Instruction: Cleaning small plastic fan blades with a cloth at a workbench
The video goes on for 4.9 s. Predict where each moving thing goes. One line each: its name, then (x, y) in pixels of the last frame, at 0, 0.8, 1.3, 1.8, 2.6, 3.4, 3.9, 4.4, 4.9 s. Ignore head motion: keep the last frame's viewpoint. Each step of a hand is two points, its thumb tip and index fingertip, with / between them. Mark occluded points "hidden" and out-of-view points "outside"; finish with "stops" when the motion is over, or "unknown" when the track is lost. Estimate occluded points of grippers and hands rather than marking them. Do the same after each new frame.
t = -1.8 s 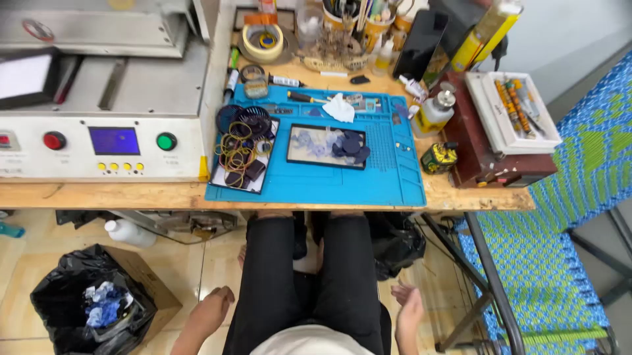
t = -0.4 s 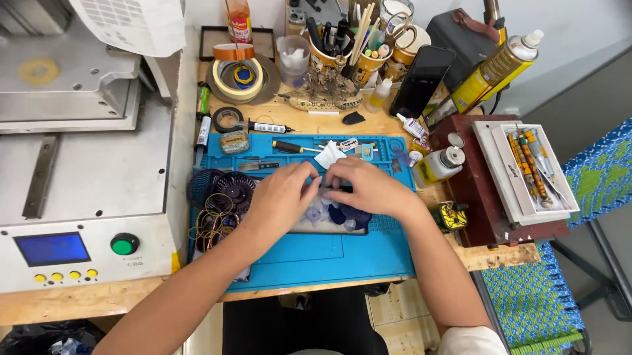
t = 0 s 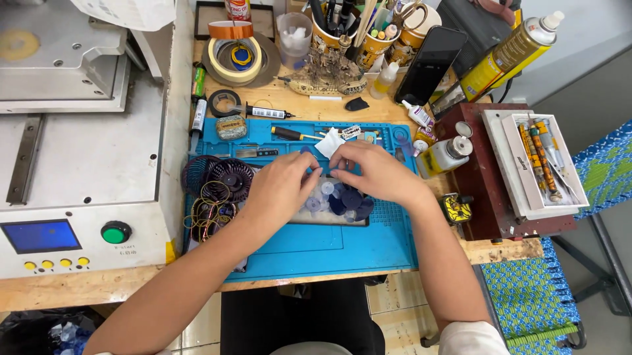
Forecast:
small white cleaning cloth: (330, 143) (330, 143) (330, 143) (325, 143) (321, 159) (320, 162) (313, 159) (317, 166) (317, 157)
left hand: (317, 172)/(313, 172) (309, 166)/(310, 166) (310, 160)/(302, 175) (325, 171)/(317, 130) (319, 163)/(316, 166) (322, 170)/(319, 174) (308, 166)/(312, 162) (313, 161)/(312, 157) (313, 159)/(318, 156)
right hand: (337, 171)/(334, 167) (331, 179)/(330, 171) (352, 139)/(350, 131) (336, 147)/(337, 139) (330, 159)/(330, 154) (330, 160)/(325, 159) (323, 170)/(317, 152) (319, 172)/(316, 157) (321, 163)/(320, 150)

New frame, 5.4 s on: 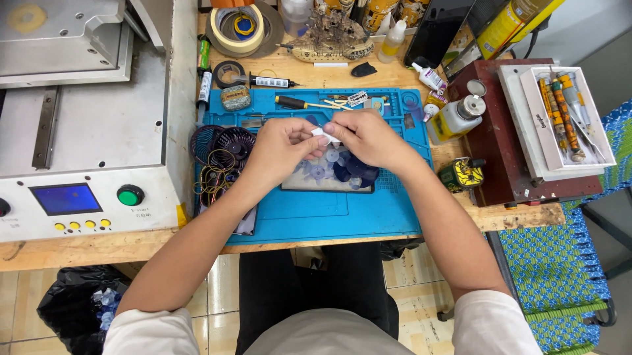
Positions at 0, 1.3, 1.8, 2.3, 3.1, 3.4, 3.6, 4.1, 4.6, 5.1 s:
small white cleaning cloth: (325, 136) (311, 136) (324, 131) (323, 126) (330, 121) (326, 115) (324, 121) (323, 116) (338, 127) (323, 126)
left hand: (324, 140)/(325, 136) (306, 124)/(313, 124) (315, 137)/(317, 131) (320, 122)/(322, 116) (322, 127)/(324, 124) (325, 123)/(322, 120) (316, 123)/(321, 126) (322, 124)/(319, 130) (318, 117)/(319, 120) (320, 118)/(323, 120)
right hand: (328, 123)/(338, 138) (326, 119)/(321, 116) (327, 116)/(326, 127) (324, 124)/(322, 123) (339, 101)/(337, 114) (331, 114)/(334, 106) (329, 118)/(330, 111) (329, 113)/(333, 113) (332, 112)/(335, 113) (329, 114)/(326, 111)

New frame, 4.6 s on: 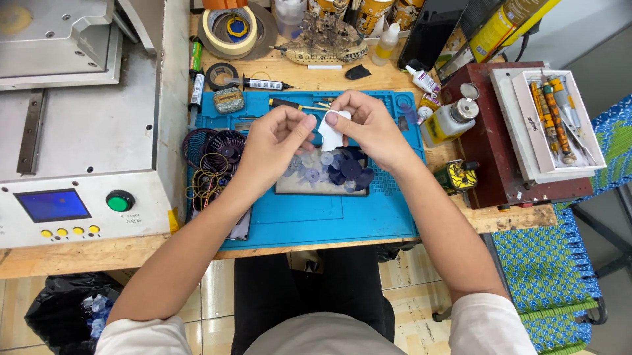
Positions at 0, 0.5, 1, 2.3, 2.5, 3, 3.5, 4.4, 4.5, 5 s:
small white cleaning cloth: (333, 130) (318, 129) (322, 134) (322, 138) (318, 130) (312, 133) (315, 139) (322, 139) (330, 139) (322, 131)
left hand: (313, 121)/(314, 123) (315, 121)/(318, 123) (319, 131)/(318, 127) (312, 135)/(313, 132) (310, 124)/(311, 129) (308, 143)/(310, 138) (309, 141)/(312, 131) (315, 124)/(315, 117) (322, 135)/(322, 126) (323, 133)/(318, 113)
right hand: (327, 115)/(330, 116) (324, 117)/(321, 114) (322, 117)/(319, 115) (317, 126)/(317, 123) (321, 127)/(319, 112) (312, 139)/(315, 126) (317, 130)/(319, 126) (324, 122)/(323, 130) (326, 114)/(327, 131) (323, 119)/(320, 114)

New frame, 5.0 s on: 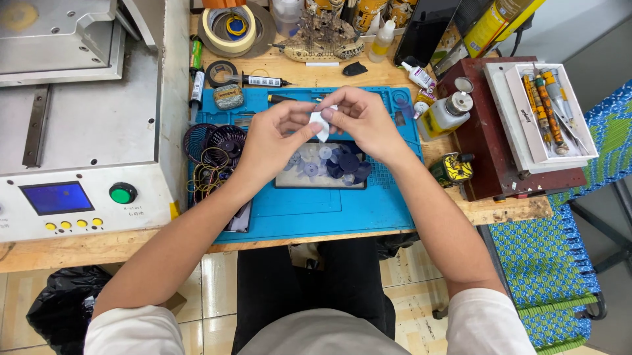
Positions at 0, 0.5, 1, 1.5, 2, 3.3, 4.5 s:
small white cleaning cloth: (321, 123) (320, 124) (325, 115) (329, 115) (333, 124) (322, 136) (321, 132)
left hand: (322, 125)/(317, 106) (311, 119)/(315, 116) (314, 125)/(313, 122) (315, 124)/(318, 125) (313, 123)/(315, 123) stops
right hand: (322, 112)/(319, 107) (316, 121)/(316, 106) (330, 100)/(327, 87) (340, 84)/(337, 114) (333, 94)/(335, 117) (325, 106)/(331, 131) (322, 117)/(326, 126)

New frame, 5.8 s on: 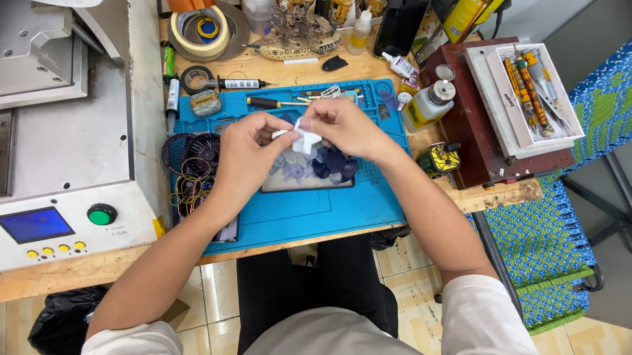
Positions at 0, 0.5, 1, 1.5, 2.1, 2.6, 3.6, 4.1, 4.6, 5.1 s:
small white cleaning cloth: (302, 139) (314, 144) outside outside outside outside outside outside outside outside
left hand: (295, 134)/(293, 129) (334, 200)/(320, 198) outside outside outside (401, 335)/outside (413, 354)/outside (414, 345)/outside (406, 348)/outside (391, 344)/outside
right hand: (302, 121)/(303, 128) (308, 129)/(315, 132) outside outside outside outside outside outside outside outside

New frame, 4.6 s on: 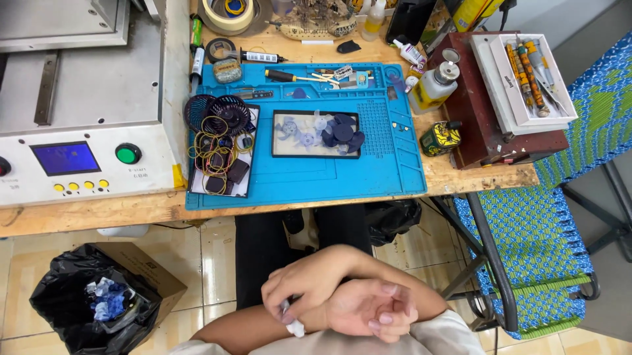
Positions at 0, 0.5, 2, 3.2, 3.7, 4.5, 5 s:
small white cleaning cloth: (294, 324) (284, 319) (470, 64) (449, 60) (309, 59) (329, 70) (324, 80)
left hand: (395, 293)/(407, 308) (381, 293)/(396, 313) (317, 87)/(304, 96) (246, 27)/(322, 59) (293, 53)/(314, 61) (298, 53)/(321, 68) (314, 84)/(312, 62)
right hand: (283, 321)/(286, 322) (283, 312)/(279, 315) (469, 67)/(498, 44) (453, 58)/(456, 59) (308, 57)/(301, 46) (314, 63)/(313, 62) (310, 84)/(310, 77)

